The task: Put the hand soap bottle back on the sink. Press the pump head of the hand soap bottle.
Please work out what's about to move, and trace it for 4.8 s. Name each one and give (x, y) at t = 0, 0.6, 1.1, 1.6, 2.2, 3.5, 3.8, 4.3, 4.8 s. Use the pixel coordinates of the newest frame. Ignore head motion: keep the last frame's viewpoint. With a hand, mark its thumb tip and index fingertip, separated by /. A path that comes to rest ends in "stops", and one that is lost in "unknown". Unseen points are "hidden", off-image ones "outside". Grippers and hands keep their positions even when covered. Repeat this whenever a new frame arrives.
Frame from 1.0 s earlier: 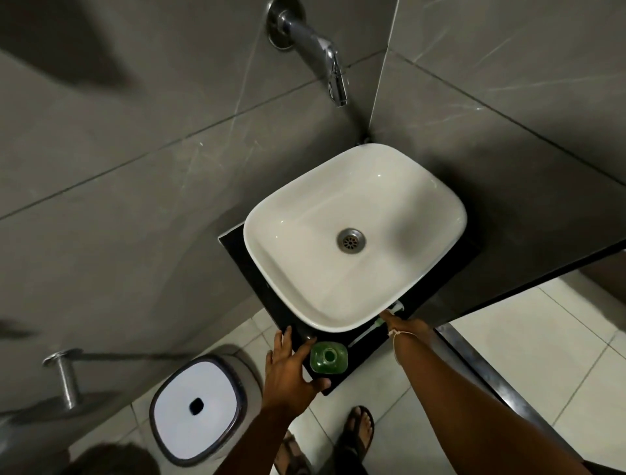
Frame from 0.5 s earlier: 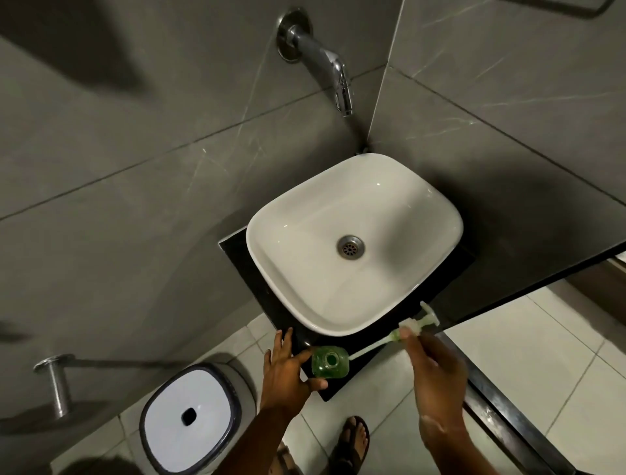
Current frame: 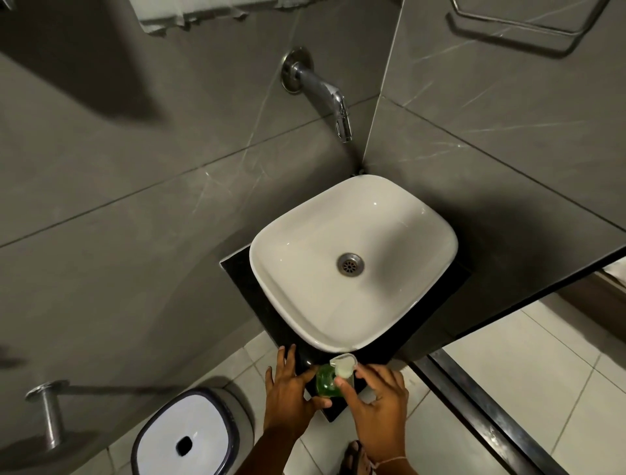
white soap pump head with dip tube: (343, 367) (334, 374) (335, 378) (338, 373) (341, 378) (336, 374) (336, 374) (335, 376) (339, 383)
right hand: (338, 380)/(347, 362) (328, 394)/(342, 365) (331, 383)/(336, 362) (321, 386)/(341, 373) (324, 387)/(340, 371) (321, 386)/(338, 376) (324, 390)/(336, 366) (338, 368)/(341, 370) (333, 362)/(332, 359)

